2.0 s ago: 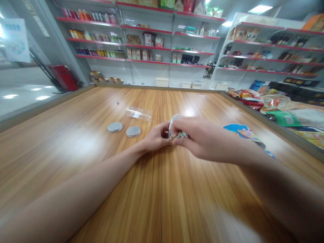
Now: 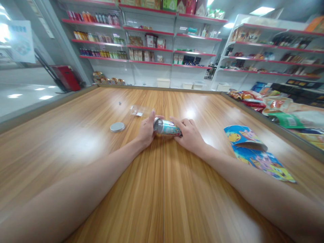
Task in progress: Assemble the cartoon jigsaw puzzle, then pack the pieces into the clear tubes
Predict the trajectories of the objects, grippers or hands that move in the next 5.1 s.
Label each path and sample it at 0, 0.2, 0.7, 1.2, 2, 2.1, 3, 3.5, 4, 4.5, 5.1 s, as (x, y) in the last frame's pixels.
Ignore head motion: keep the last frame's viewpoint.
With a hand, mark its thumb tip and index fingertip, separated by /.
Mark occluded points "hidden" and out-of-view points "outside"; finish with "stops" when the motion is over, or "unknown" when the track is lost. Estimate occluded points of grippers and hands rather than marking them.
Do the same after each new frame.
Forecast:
clear tube with pale cartoon insert: (169, 128) (169, 129) (171, 130) (177, 119) (186, 115) stops
round silver lid: (157, 126) (158, 126) (159, 126) (175, 106) (189, 104) stops
cartoon jigsaw puzzle: (264, 164) (264, 164) (264, 164) (264, 164) (264, 164) (264, 164) (264, 164) (247, 163) (186, 166) (175, 156) (179, 158)
left hand: (153, 109)/(163, 120) (154, 110)/(164, 120) (155, 113)/(168, 117) (165, 121)/(170, 113) (173, 135)/(174, 125) (173, 134)/(174, 126) (172, 135)/(174, 130) (171, 138)/(174, 136) (174, 139)/(177, 138) (172, 138)/(175, 139) (173, 149)/(178, 142)
right hand: (177, 135)/(172, 119) (174, 136)/(171, 119) (175, 136)/(171, 122) (170, 131)/(178, 120) (181, 126)/(186, 114) (181, 126)/(191, 112) (188, 131)/(189, 122) (250, 157)/(254, 150) (183, 159)/(188, 146) (176, 148)/(182, 144) (176, 147)/(179, 143)

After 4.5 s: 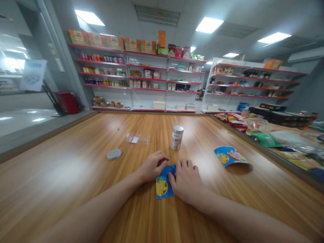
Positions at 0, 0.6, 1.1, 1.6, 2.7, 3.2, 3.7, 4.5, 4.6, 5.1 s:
cartoon jigsaw puzzle: (170, 182) (173, 185) (177, 184) (174, 193) (174, 191) (173, 198) (170, 198) (175, 190) (176, 193) (179, 199)
clear plastic tube: (138, 139) (138, 139) (138, 139) (138, 139) hidden (158, 161) (154, 146) (157, 147) stops
left hand: (166, 162)/(170, 163) (168, 174)/(172, 167) (170, 196)/(173, 166) (172, 190)/(169, 174) unknown
right hand: (171, 173)/(176, 169) (171, 172)/(174, 167) (175, 167)/(175, 166) (173, 173)/(173, 171) (171, 173)/(169, 171) (169, 176)/(164, 161) (167, 199)/(161, 172) (174, 173)/(173, 171) (172, 173)/(174, 172) (174, 172)/(177, 175)

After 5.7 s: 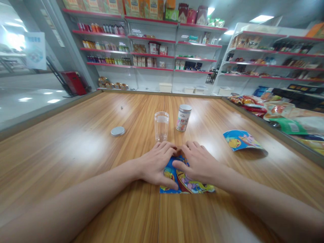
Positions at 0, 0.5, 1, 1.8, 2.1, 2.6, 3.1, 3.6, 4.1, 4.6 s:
cartoon jigsaw puzzle: (183, 178) (183, 177) (183, 177) (181, 171) (178, 170) (168, 176) (169, 177) (173, 174) (177, 173) (170, 172)
left hand: (178, 189)/(178, 158) (174, 197)/(178, 161) (175, 195)/(178, 161) (180, 167)/(181, 164) (175, 153)/(175, 151) (160, 156)/(170, 144) (169, 153)/(176, 150) (170, 152)/(176, 151) (173, 152)/(175, 154) (168, 149)/(173, 146)
right hand: (177, 164)/(183, 156) (192, 200)/(188, 163) (190, 196)/(187, 165) (182, 166)/(184, 168) (184, 156)/(177, 152) (167, 200)/(158, 166) (163, 188)/(166, 171) (165, 173)/(174, 170) (173, 155)/(172, 154) (176, 195)/(167, 165)

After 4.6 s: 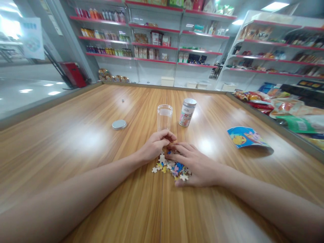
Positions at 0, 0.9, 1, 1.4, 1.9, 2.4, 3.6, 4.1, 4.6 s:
cartoon jigsaw puzzle: (172, 167) (176, 168) (176, 168) (181, 172) (174, 173) (178, 171) (174, 175) (179, 177) (171, 172)
right hand: (177, 189)/(169, 160) (176, 159)/(176, 161) (176, 161)/(172, 155) (207, 204)/(179, 150) (173, 189)/(168, 168) (175, 170)/(180, 170) (190, 195)/(187, 187) (195, 194)/(181, 173) (178, 178)/(171, 158)

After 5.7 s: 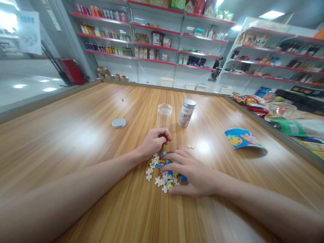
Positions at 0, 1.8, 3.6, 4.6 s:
clear plastic tube: (165, 117) (165, 117) (170, 124) (170, 120)
blue cartoon picture sheet: (244, 138) (244, 138) (225, 149) (180, 139)
left hand: (166, 142)/(170, 141) (159, 118)/(155, 115) (172, 134)/(166, 119) (179, 153)/(181, 128)
right hand: (171, 195)/(162, 173) (163, 218)/(147, 165) (212, 137)/(225, 136) (183, 146)/(188, 134)

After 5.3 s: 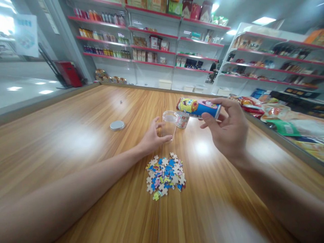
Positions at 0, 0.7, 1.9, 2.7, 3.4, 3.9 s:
blue cartoon picture sheet: (199, 109) (194, 119) (170, 128) stops
left hand: (172, 137)/(163, 119) (167, 139)/(168, 122) (173, 140)/(168, 132) stops
right hand: (203, 117)/(211, 102) (206, 121)/(201, 109) (191, 160)/(175, 138) (187, 148)/(172, 156) (183, 155)/(170, 157) (186, 149)/(174, 166)

